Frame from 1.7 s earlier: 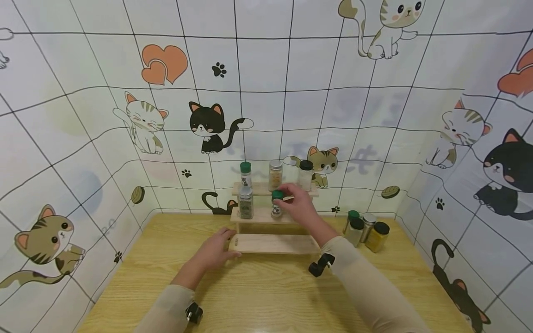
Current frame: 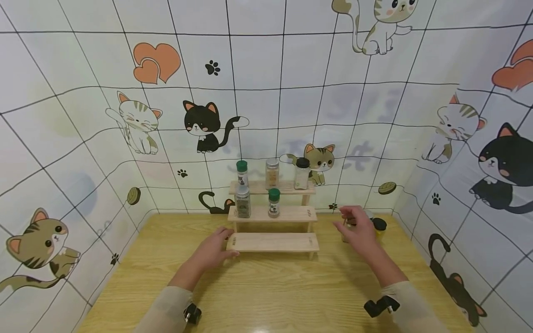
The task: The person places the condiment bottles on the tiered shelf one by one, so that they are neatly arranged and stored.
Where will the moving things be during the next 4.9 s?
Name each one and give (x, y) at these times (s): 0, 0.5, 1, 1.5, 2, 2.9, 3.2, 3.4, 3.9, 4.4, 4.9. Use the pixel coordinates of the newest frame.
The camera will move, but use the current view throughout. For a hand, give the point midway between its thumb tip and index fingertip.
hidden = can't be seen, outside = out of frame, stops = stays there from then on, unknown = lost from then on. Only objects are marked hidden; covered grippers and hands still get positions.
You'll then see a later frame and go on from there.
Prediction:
black-capped yellow spice bottle: (377, 230) (377, 230) (377, 230) (375, 232) (379, 223) (328, 203) (313, 202) (307, 202) stops
right hand: (340, 217) (369, 217) (383, 220) (380, 225) (385, 214) (332, 194) (317, 193) (310, 192) (304, 193) (304, 193) (315, 192)

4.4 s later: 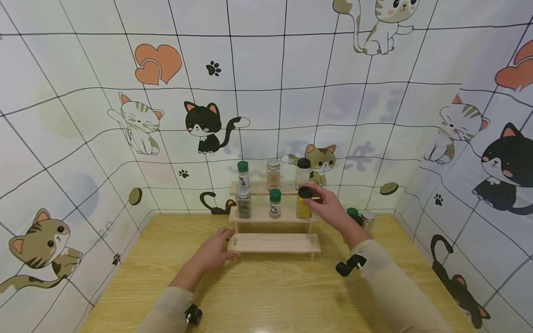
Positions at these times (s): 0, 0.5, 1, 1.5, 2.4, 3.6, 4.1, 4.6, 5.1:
black-capped pale spice bottle: (352, 231) (352, 231) (352, 231) (352, 231) (348, 236) (296, 232) (266, 232) (249, 234) (245, 234)
right hand: (305, 193) (316, 193) (351, 202) (357, 217) (352, 224) (296, 221) (265, 222) (248, 225) (243, 225)

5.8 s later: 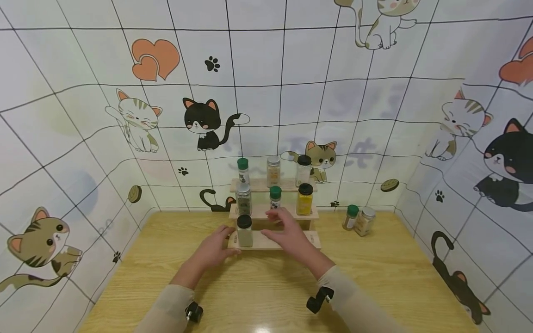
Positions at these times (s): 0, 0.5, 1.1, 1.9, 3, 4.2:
silver-capped spice bottle: (364, 221) (364, 221) (364, 221) (364, 222) (337, 225) (284, 230)
right hand: (267, 223) (314, 222) (375, 204) (372, 213) (341, 215) (286, 220)

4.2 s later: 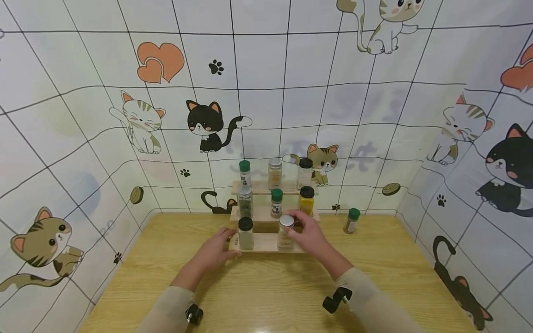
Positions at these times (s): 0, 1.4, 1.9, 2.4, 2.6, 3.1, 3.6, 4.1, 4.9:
small green-capped spice bottle: (352, 220) (352, 220) (352, 220) (352, 220) (352, 220) (352, 221) (347, 218) (341, 221) (318, 230)
right hand: (288, 223) (297, 224) (352, 208) (361, 206) (357, 206) (353, 208) (351, 209) (346, 212) (320, 222)

